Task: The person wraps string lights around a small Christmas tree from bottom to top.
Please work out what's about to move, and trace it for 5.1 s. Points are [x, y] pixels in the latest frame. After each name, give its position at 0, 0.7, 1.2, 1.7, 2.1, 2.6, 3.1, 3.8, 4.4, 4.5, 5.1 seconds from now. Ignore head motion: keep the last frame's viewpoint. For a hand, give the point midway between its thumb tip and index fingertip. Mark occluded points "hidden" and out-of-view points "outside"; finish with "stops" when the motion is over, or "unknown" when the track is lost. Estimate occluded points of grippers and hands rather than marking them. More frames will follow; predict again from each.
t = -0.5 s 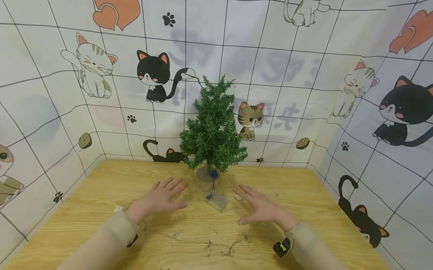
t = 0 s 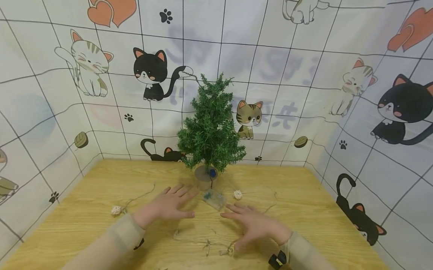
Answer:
twine string lights with clips and white balls: [203, 243] [203, 243] [213, 241] [212, 231] [211, 219] [204, 215] [196, 206] [188, 193] [175, 177] [167, 175] [139, 159]
left hand: [198, 204] [212, 239] [212, 243] [220, 234] [215, 218] [200, 208] [180, 206] [156, 188] [125, 172] [119, 169] [82, 148]
right hand: [230, 231] [235, 246] [230, 238] [224, 229] [220, 221] [225, 219] [230, 211] [238, 196] [246, 188] [246, 188] [238, 200]

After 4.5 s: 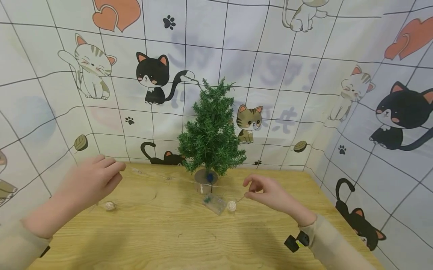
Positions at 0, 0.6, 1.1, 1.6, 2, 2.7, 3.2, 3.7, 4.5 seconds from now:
twine string lights with clips and white balls: [170, 177] [145, 160] [127, 146] [114, 131] [118, 125] [158, 110] [179, 83] [192, 65] [200, 63]
left hand: [121, 171] [85, 150] [65, 127] [44, 104] [42, 102] [83, 91] [112, 61] [141, 47] [163, 36]
right hand: [247, 192] [239, 203] [231, 196] [223, 176] [227, 161] [244, 152] [252, 145] [254, 133] [249, 129]

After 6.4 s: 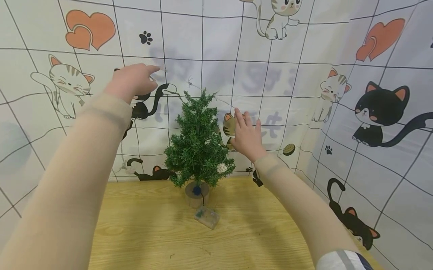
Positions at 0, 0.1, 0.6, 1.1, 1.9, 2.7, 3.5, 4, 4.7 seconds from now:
twine string lights with clips and white balls: [191, 83] [188, 85] [173, 94] [160, 115] [174, 153] [175, 159] [153, 136] [161, 113] [167, 120]
left hand: [157, 73] [156, 77] [145, 101] [138, 118] [171, 153] [175, 163] [133, 140] [141, 100] [150, 105]
right hand: [236, 126] [235, 126] [234, 133] [231, 138] [230, 150] [230, 156] [234, 140] [231, 135] [230, 136]

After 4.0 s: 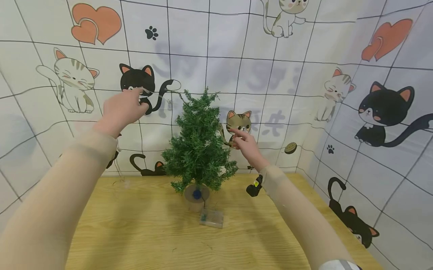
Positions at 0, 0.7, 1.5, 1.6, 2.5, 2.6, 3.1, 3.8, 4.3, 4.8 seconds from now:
twine string lights with clips and white balls: [166, 110] [172, 117] [144, 135] [141, 136] [135, 141] [135, 143] [128, 148] [147, 144] [157, 150] [158, 176]
left hand: [146, 96] [155, 101] [123, 130] [119, 131] [103, 141] [103, 143] [111, 157] [142, 158] [146, 162] [145, 186]
right hand: [235, 133] [234, 134] [225, 142] [225, 142] [232, 136] [229, 136] [186, 151] [151, 144] [170, 154] [172, 181]

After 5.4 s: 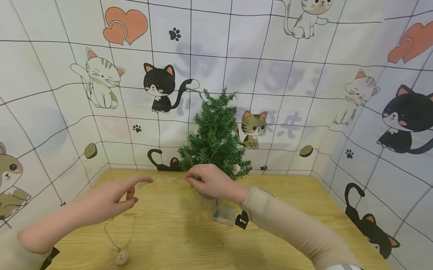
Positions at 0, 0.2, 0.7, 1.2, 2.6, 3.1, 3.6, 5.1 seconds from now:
twine string lights with clips and white balls: [169, 180] [151, 173] [150, 153] [153, 150] [173, 143] [182, 149] [179, 155] [192, 141]
left hand: [148, 191] [138, 173] [111, 162] [115, 160] [171, 145] [181, 156] [178, 187] [111, 135]
right hand: [188, 180] [189, 163] [179, 153] [192, 147] [182, 135] [188, 148] [190, 138] [219, 143]

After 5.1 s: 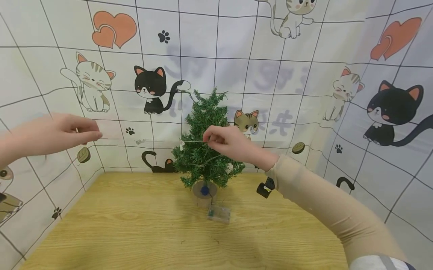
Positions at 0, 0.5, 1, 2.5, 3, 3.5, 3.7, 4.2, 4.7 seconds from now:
twine string lights with clips and white balls: [183, 141] [195, 129] [209, 122] [228, 120] [221, 139] [219, 146] [218, 147] [215, 149] [214, 147]
left hand: [102, 138] [120, 103] [152, 74] [202, 70] [190, 79] [186, 89] [177, 97] [163, 107] [150, 113]
right hand: [209, 142] [223, 140] [232, 142] [238, 140] [235, 139] [234, 139] stops

